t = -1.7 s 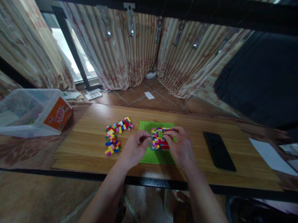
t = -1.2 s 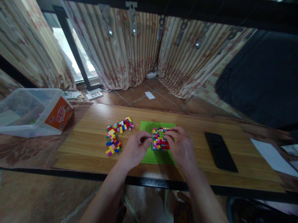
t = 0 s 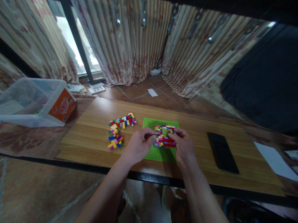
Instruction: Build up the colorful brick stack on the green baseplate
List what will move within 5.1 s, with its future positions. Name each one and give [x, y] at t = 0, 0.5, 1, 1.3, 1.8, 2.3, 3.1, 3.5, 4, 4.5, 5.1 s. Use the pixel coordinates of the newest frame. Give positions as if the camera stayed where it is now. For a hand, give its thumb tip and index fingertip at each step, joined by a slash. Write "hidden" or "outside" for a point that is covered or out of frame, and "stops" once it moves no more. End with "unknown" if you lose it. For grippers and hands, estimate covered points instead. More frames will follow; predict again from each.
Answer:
small green brick: hidden [161, 138] [161, 137] [164, 138] [167, 136] [166, 136] hidden hidden [167, 133] [164, 135] [164, 136]
left hand: [155, 137]/[156, 139] [156, 138]/[158, 139] [162, 138]/[161, 129] [165, 140]/[164, 131] [152, 135]/[155, 135] [152, 137]/[156, 137] [155, 138]/[158, 137] [158, 136]/[164, 135] stops
right hand: [168, 134]/[175, 131] [168, 133]/[173, 131] [164, 134]/[160, 135] [166, 133]/[162, 139] [170, 135]/[168, 137] [168, 133]/[169, 135] [169, 133]/[171, 131] [168, 133]/[170, 131] stops

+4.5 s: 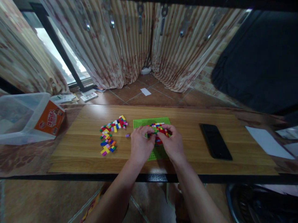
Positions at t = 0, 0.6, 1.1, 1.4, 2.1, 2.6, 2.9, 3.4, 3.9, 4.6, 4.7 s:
small purple brick: [128, 135] [128, 135] [128, 135] [128, 135] [136, 131] [142, 128] [145, 126] [149, 123] [151, 125] stops
left hand: [152, 135]/[155, 134] [152, 135]/[155, 134] [152, 131]/[153, 132] [153, 131]/[154, 131] [126, 138]/[131, 139] [140, 131]/[143, 128] [144, 128]/[147, 124] [148, 123]/[151, 122] [148, 123]/[154, 123] [150, 123]/[155, 123] [151, 123]/[155, 124]
right hand: [159, 132]/[161, 127] [158, 132]/[160, 128] [163, 130]/[160, 128] [162, 133]/[160, 128] [165, 131]/[166, 127] [167, 129]/[168, 126] [167, 130]/[168, 126] [168, 130]/[167, 127] [169, 130]/[169, 127] [167, 131]/[167, 128] [166, 131]/[166, 128]

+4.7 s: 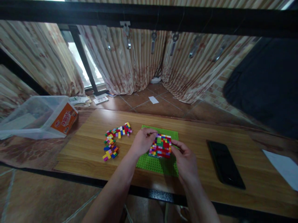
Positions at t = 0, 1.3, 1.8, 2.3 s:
small purple brick: [156, 136] [157, 136] [156, 137] [150, 135]

